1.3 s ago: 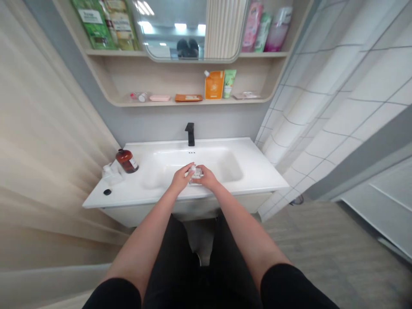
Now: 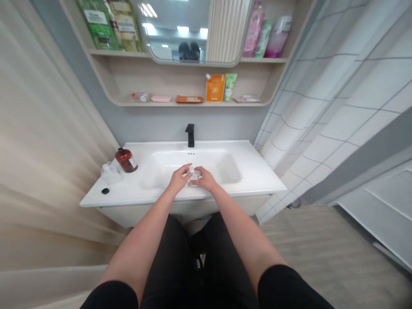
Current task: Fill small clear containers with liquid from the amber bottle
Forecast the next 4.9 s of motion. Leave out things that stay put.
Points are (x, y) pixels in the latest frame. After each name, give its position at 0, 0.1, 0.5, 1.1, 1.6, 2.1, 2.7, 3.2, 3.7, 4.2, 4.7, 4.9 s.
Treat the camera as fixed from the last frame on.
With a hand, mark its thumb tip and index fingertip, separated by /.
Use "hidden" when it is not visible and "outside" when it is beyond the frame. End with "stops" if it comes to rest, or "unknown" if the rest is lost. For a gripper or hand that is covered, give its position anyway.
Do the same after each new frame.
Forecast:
small clear pump bottle: (194, 176) (194, 176) (195, 176) (202, 170) (253, 160) (253, 156) stops
small clear pump bottle: (112, 174) (112, 174) (112, 174) (112, 174) (112, 174) (112, 174) (112, 174) (112, 171) (135, 171) (195, 174) stops
white pump top with tube: (106, 167) (106, 167) (106, 167) (106, 167) (106, 167) (106, 167) (106, 167) (105, 167) (127, 166) (191, 170) (190, 171) (189, 173)
left hand: (192, 173)/(191, 165) (192, 173)/(191, 163) (192, 173)/(190, 164) (181, 182)/(177, 185) (181, 183)/(178, 187) (181, 183)/(178, 188) (158, 176)/(157, 169) (115, 167)/(105, 164) (143, 174)/(132, 168) (195, 179)/(191, 168) (193, 175)/(192, 171) (192, 176)/(192, 170)
right hand: (190, 183)/(194, 171) (190, 183)/(194, 171) (190, 183)/(194, 171) (195, 174)/(204, 167) (247, 159)/(258, 157) (248, 154)/(264, 153) (204, 181)/(205, 178) (202, 181)/(206, 180) (202, 180)/(202, 178) (196, 183)/(196, 168) stops

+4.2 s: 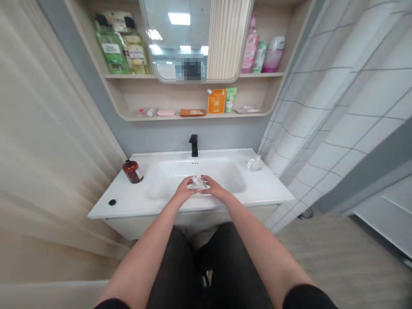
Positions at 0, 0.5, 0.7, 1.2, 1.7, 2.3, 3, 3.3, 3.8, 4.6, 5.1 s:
small clear pump bottle: (198, 184) (200, 184) (200, 185) (203, 187) (203, 186) (202, 187) (203, 188) (204, 186) (207, 181) stops
white pump top with tube: (194, 179) (194, 181) (193, 183) (194, 185) (195, 185) (195, 184) (194, 184) (189, 183) (155, 189) (124, 192) (124, 191)
left hand: (198, 189)/(195, 178) (197, 185)/(196, 181) (196, 186)/(196, 179) (197, 187)/(195, 186) (195, 182)/(192, 189) (195, 182)/(193, 188) (195, 183)/(194, 186) (189, 179)/(186, 187) (156, 192)/(153, 194) (129, 193)/(121, 194) (139, 172)/(123, 168)
right hand: (200, 193)/(199, 178) (200, 192)/(200, 177) (200, 194)/(199, 177) (201, 194)/(199, 179) (200, 194)/(199, 178) (200, 195)/(198, 179) (200, 195)/(198, 179) (202, 193)/(200, 179) (203, 188)/(210, 176) stops

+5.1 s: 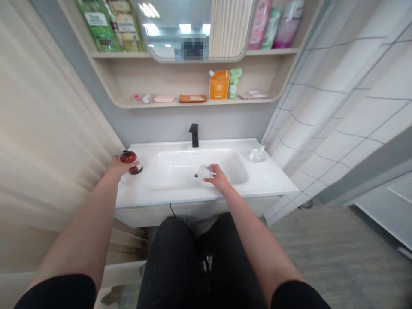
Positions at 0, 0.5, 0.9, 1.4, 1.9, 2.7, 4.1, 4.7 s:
amber bottle with white label: (131, 162) (147, 158) (182, 167) (185, 172) (183, 172) (182, 170) stops
left hand: (139, 163)/(121, 159) (154, 158)/(142, 153) (188, 172)/(181, 161) (188, 175)/(187, 164) (186, 175)/(190, 165) (185, 174)/(192, 164) stops
right hand: (203, 179)/(210, 168) (204, 180)/(208, 168) (203, 183)/(206, 169) (201, 185)/(202, 169) stops

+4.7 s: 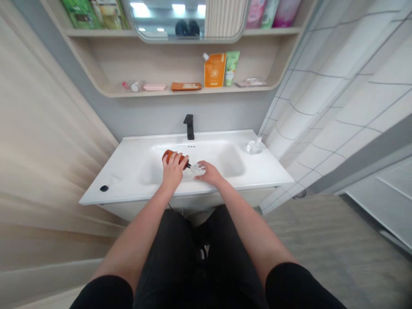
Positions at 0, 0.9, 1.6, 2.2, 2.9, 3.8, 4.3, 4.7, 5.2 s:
amber bottle with white label: (176, 160) (176, 160) (176, 159) (176, 159) (175, 157) (178, 151) (184, 145) (187, 142) (189, 140)
left hand: (180, 167)/(188, 157) (181, 167)/(189, 157) (181, 167)/(189, 157) (181, 167)/(190, 158) (180, 167)/(189, 157) (184, 161)/(194, 154) (189, 157)/(199, 152) (192, 156)/(202, 152) (192, 155)/(203, 153)

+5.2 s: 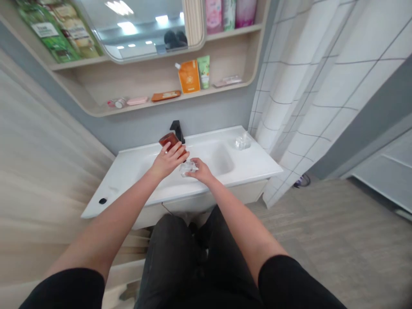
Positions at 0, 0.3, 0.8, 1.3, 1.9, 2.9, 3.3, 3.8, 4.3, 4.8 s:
small clear pump bottle: (189, 168) (189, 168) (195, 164) (246, 156) stops
amber bottle with white label: (173, 146) (166, 160) (160, 175) (161, 175) (161, 172) (186, 169) (184, 170) stops
black bottle cap: (103, 201) (103, 201) (103, 201) (103, 201) (103, 201) (100, 200) (120, 183) (173, 166) stops
left hand: (179, 159)/(189, 155) (175, 164)/(175, 152) (168, 172)/(159, 168) (171, 174)/(162, 168) (172, 171)/(160, 162) (105, 199)/(102, 197) (128, 184)/(123, 180) (175, 166)/(173, 166) (178, 167)/(178, 168) (176, 169)/(174, 163)
right hand: (185, 174)/(190, 162) (186, 175)/(191, 163) (193, 169)/(201, 159) (241, 157)/(255, 153) (211, 172)/(212, 163) (185, 175)/(192, 159) (184, 178)/(188, 159) (190, 179)/(185, 162) stops

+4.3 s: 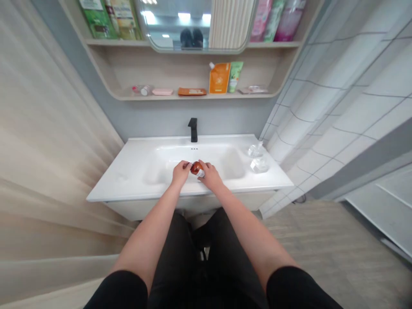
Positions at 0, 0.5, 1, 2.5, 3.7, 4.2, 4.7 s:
small clear pump bottle: (259, 165) (259, 165) (259, 165) (259, 165) (237, 163) (209, 168) (208, 170)
white pump top with tube: (122, 176) (122, 176) (122, 176) (122, 176) (122, 176) (127, 174) (196, 155)
amber bottle with white label: (198, 169) (197, 170) (197, 170) (272, 151) stops
black bottle cap: (190, 165) (189, 166) (189, 166) (278, 144) stops
left hand: (191, 165)/(190, 165) (189, 166)/(187, 159) (190, 164)/(187, 160) (192, 165)/(193, 166) (150, 176)/(158, 166) (134, 177)/(137, 174) (195, 150)/(193, 149)
right hand: (199, 179)/(198, 161) (199, 178)/(198, 161) (199, 178)/(198, 161) (269, 157)/(274, 148) (230, 166)/(239, 158) (205, 174)/(210, 162) (205, 177)/(209, 165)

